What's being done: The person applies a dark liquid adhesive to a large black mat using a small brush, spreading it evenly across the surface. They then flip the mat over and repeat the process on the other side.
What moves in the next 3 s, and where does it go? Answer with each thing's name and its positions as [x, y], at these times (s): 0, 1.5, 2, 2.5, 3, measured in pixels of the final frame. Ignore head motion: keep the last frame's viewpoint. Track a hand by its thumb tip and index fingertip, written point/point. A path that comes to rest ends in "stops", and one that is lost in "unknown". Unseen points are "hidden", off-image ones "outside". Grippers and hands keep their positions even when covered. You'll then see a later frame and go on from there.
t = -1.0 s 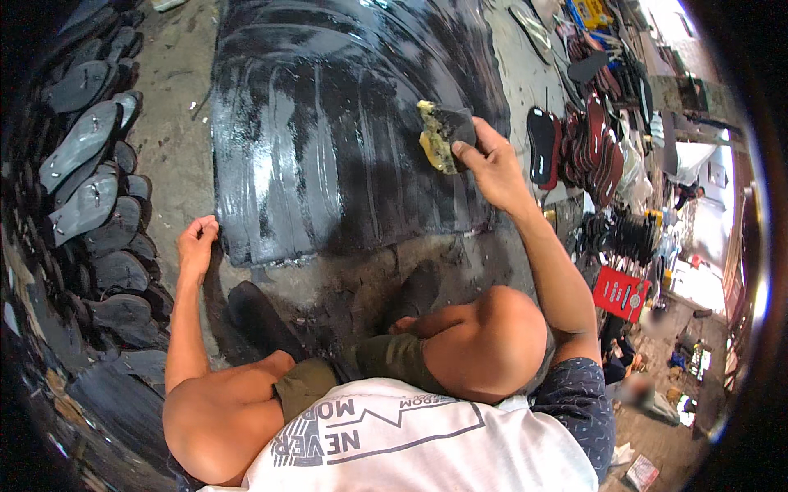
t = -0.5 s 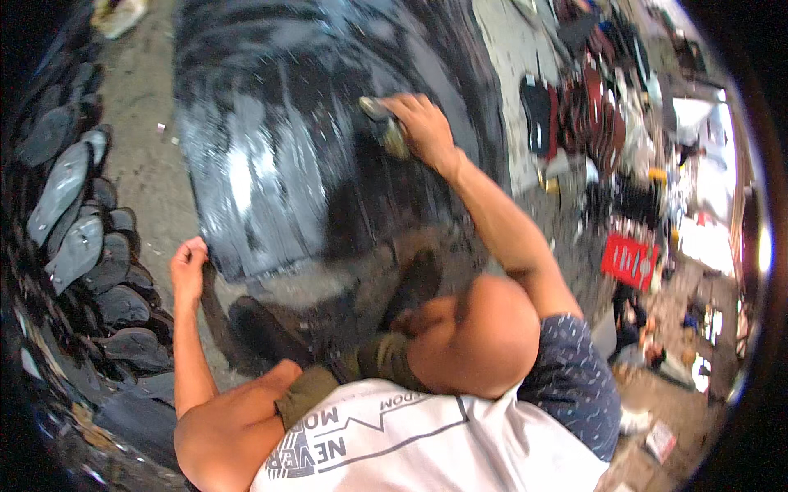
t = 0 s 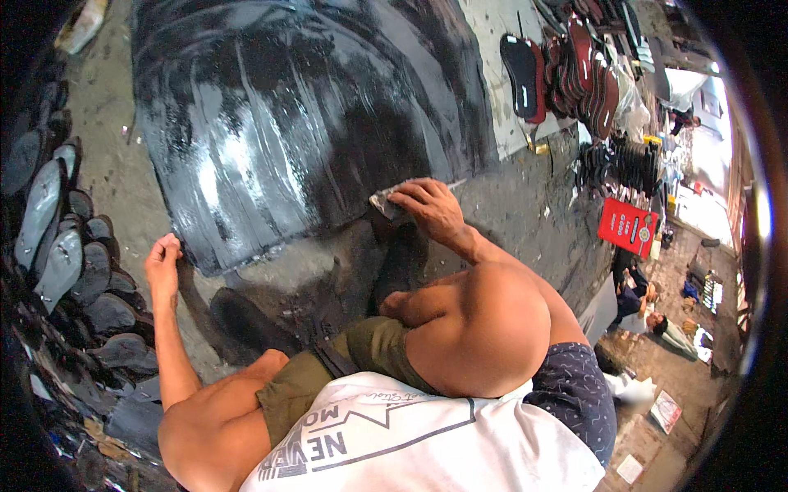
small dark glue spreader: [387, 203] hidden outside [619, 182] [486, 86]
left hand: [175, 240]/[176, 236] [130, 152]/[124, 145] [123, 164]/[120, 154] [105, 433]/[108, 431] unknown

